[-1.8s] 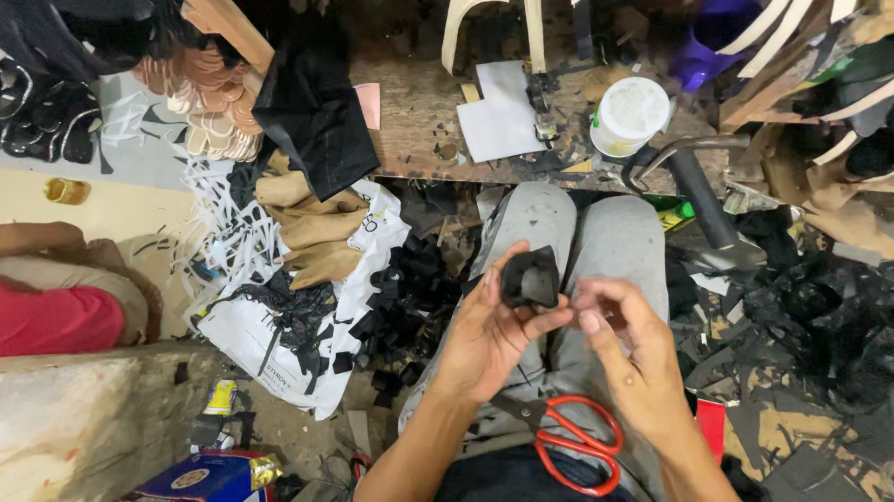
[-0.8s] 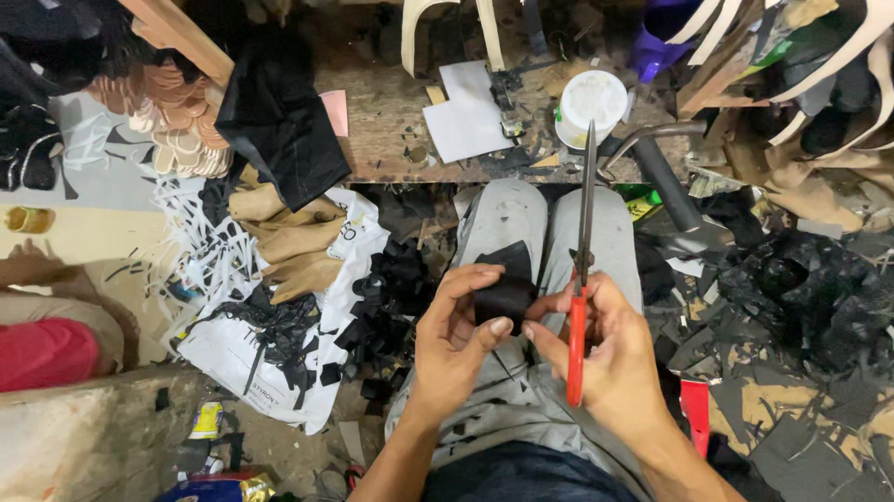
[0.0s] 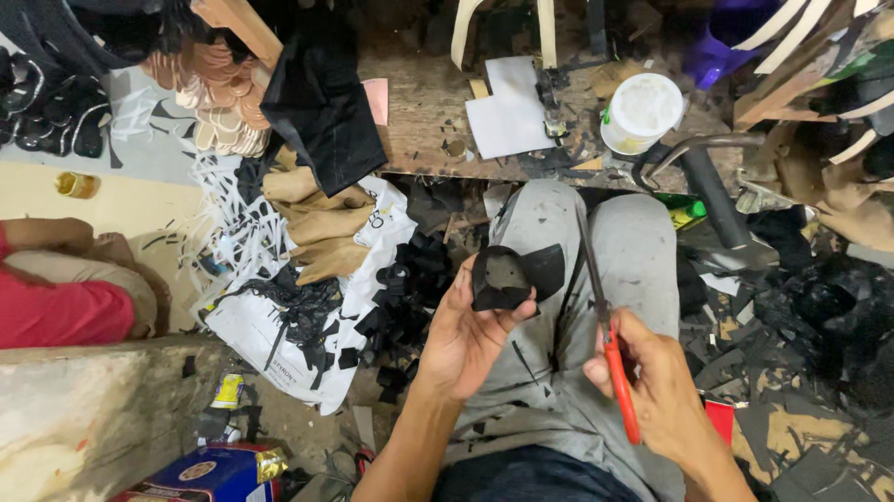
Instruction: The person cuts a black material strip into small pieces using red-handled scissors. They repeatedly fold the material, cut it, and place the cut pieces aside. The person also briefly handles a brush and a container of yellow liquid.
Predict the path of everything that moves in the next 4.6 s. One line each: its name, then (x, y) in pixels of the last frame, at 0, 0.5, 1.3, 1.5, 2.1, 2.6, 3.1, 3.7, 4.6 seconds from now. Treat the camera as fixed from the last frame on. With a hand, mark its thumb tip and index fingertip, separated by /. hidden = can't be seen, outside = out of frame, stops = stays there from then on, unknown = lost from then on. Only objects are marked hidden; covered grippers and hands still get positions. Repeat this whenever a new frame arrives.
red-handled scissors: (608, 332) (573, 335) (560, 342) (564, 348) (562, 350) (578, 351) (552, 437) stops
black fabric-wrapped heel block: (500, 279) (501, 279) (490, 282) (489, 283) (495, 294) (488, 287) (493, 301) (561, 350) (552, 322)
left hand: (459, 280)/(494, 255) (471, 279)/(490, 254) (519, 311)/(461, 290) (516, 310)/(454, 277) (518, 311)/(481, 284) (515, 312)/(467, 273) (509, 338)/(486, 268) (553, 380)/(550, 304) (558, 340)/(542, 309)
right hand: (576, 359)/(604, 351) (545, 375)/(592, 327) (541, 380)/(571, 325) (559, 374)/(571, 352) (536, 388)/(570, 322) (565, 374)/(585, 365) (551, 403)/(548, 369) (578, 320)/(539, 324) (572, 313)/(548, 277)

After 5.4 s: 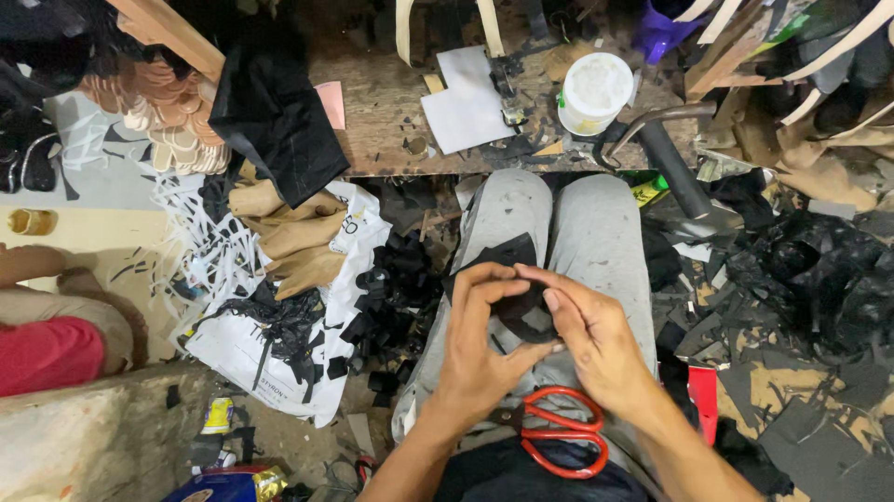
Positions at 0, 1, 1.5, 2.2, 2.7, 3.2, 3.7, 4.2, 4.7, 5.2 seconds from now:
black fabric-wrapped heel block: (528, 312) (536, 302) (534, 291) (536, 294) (541, 290) (538, 283) (533, 289) (398, 289) (361, 351) hidden
left hand: (546, 345)/(517, 281) (525, 312)/(521, 281) (528, 295)/(520, 283) (540, 314)/(531, 274) (550, 316)/(531, 263) (543, 313)/(518, 248) (540, 316)/(524, 255) (405, 293)/(393, 281) (364, 330)/(355, 333) (376, 317)/(373, 301)
right hand: (553, 298)/(526, 278) (558, 291)/(531, 273) (554, 303)/(534, 262) (561, 294)/(539, 255) (575, 269)/(534, 256) (558, 298)/(538, 257) (565, 287)/(537, 264) (521, 299)/(506, 270) (578, 296)/(569, 276) (547, 302)/(537, 288)

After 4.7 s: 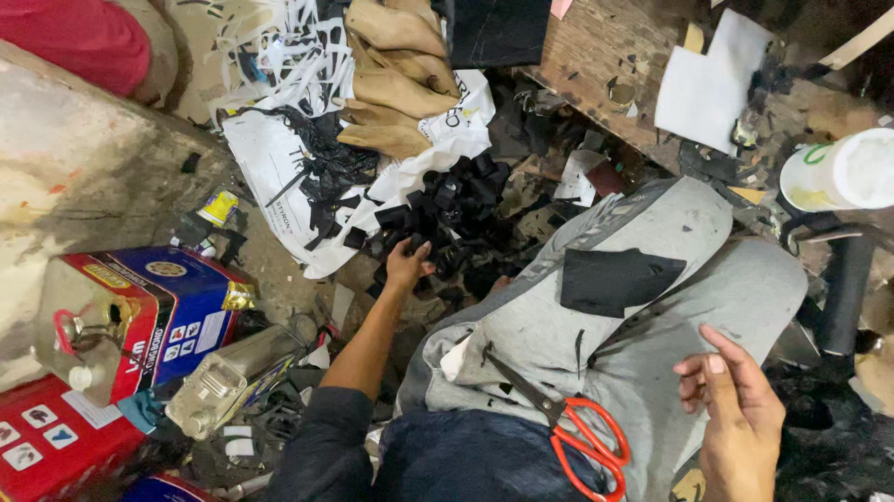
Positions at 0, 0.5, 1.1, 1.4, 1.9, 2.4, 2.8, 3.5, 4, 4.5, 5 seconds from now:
black material strip: (617, 280) (617, 280) (611, 302) (677, 315) (743, 365) (773, 338) (777, 342) (694, 281) (698, 284) (718, 306) (737, 293)
left hand: (433, 233)/(416, 227) (462, 232)/(466, 214) (595, 290)/(577, 273) (618, 269)/(627, 237) (706, 380)/(777, 316) (679, 279)/(730, 259) (665, 277)/(740, 282) (631, 250)/(635, 207) (630, 249)/(634, 218) (639, 258)/(650, 224) (718, 331)/(721, 253)
right hand: (713, 359)/(707, 332) (675, 343)/(667, 322) (672, 325)/(687, 318) (757, 351)/(785, 331) (820, 389)/(845, 336) outside outside (773, 340)/(808, 326) (761, 337)/(812, 320) (798, 371)/(867, 345) (780, 351)/(889, 327)

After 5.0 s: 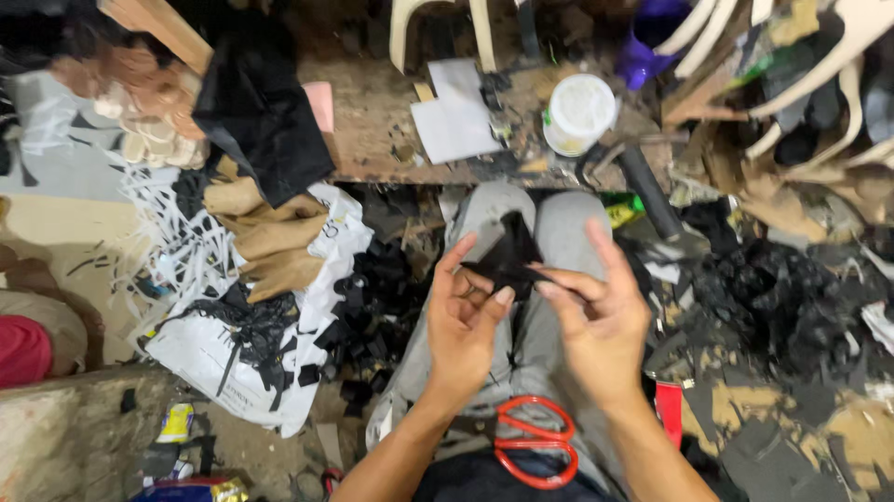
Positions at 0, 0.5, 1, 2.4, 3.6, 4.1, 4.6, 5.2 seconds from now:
black material strip: (510, 259) (567, 264) (533, 338) outside (555, 283) (546, 269) (545, 266) (548, 249)
left hand: (507, 297)/(472, 242) (458, 277)/(453, 247) (535, 348)/(535, 290) outside (485, 289)/(473, 250) (473, 272)/(465, 253) (458, 257)/(451, 264) (463, 256)/(460, 246)
right hand: (547, 286)/(594, 226) (663, 273)/(691, 234) (570, 344)/(564, 289) outside (634, 285)/(642, 267) (615, 300)/(641, 276) (616, 272)/(654, 247) (621, 254)/(665, 225)

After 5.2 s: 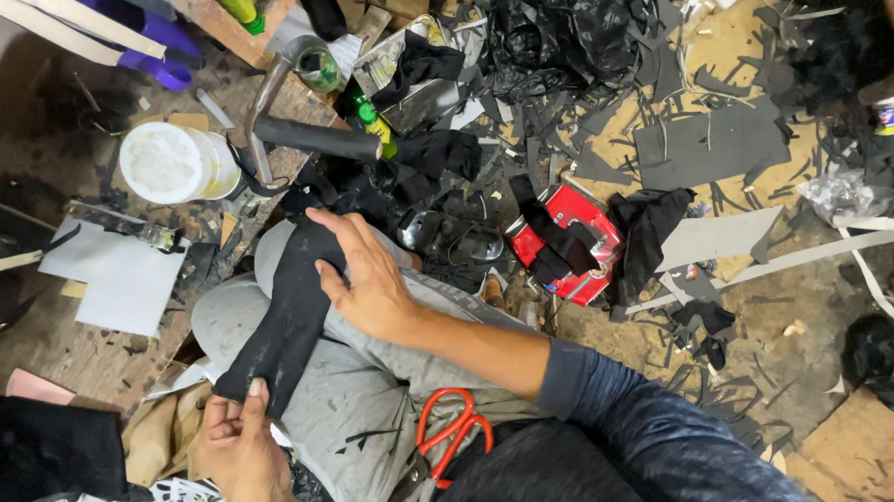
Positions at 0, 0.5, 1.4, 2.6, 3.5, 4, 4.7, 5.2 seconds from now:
black material strip: (286, 315) (295, 311) (293, 331) (302, 315) (183, 301) (135, 305) (104, 332) (104, 332)
white container lid: (161, 162) (161, 162) (161, 162) (161, 162) (161, 162) (146, 177) (132, 163) (208, 156)
plastic container of yellow glue: (203, 165) (203, 165) (203, 165) (203, 165) (203, 165) (203, 165) (178, 172) (156, 197)
left hand: (253, 387)/(244, 380) (389, 494)/(396, 446) (310, 374)/(284, 362) (346, 437)/(308, 399) (181, 405)/(150, 398) (115, 379)/(97, 385) (188, 225)/(17, 195) (160, 241)/(30, 223)
right hand: (324, 265)/(313, 210) (330, 263)/(320, 210) (338, 275)/(327, 222) (313, 256)/(315, 208) (144, 258)/(101, 204) (140, 220)/(58, 175) (113, 204)/(80, 145) (191, 165)/(173, 106)

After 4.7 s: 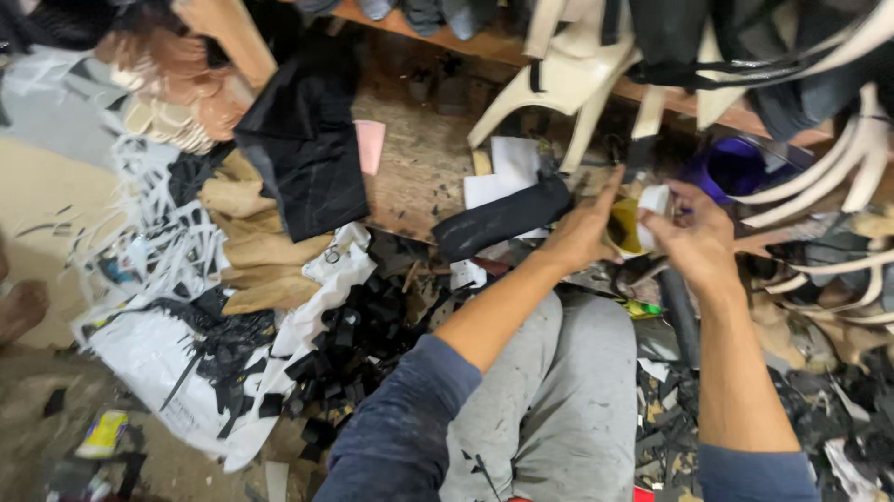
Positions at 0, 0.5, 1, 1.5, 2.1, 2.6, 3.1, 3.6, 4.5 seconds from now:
black material strip: (503, 218) (503, 218) (522, 211) (517, 216) (512, 208) (509, 207) (498, 208) (500, 208) (513, 242)
white container lid: (654, 213) (679, 262) (697, 262) (684, 258) (671, 253) (681, 260) stops
flat glue-stained brush: hidden hidden hidden hidden hidden hidden (542, 207) (570, 227) (541, 280)
left hand: (624, 263)/(623, 160) (624, 258)/(623, 182) (515, 222)/(509, 198) (511, 230)/(499, 209) (508, 221)/(494, 190) (498, 229)/(494, 203) (515, 239)/(515, 215) (514, 235)/(511, 205) (556, 316)/(563, 299)
right hand: (642, 222)/(669, 188) (676, 257)/(716, 238) (602, 293)/(615, 268) (618, 260)/(656, 231) (648, 250)/(686, 210) (603, 281)/(627, 246) (548, 227)/(566, 189) (592, 263)/(607, 224) (672, 390)/(688, 359)

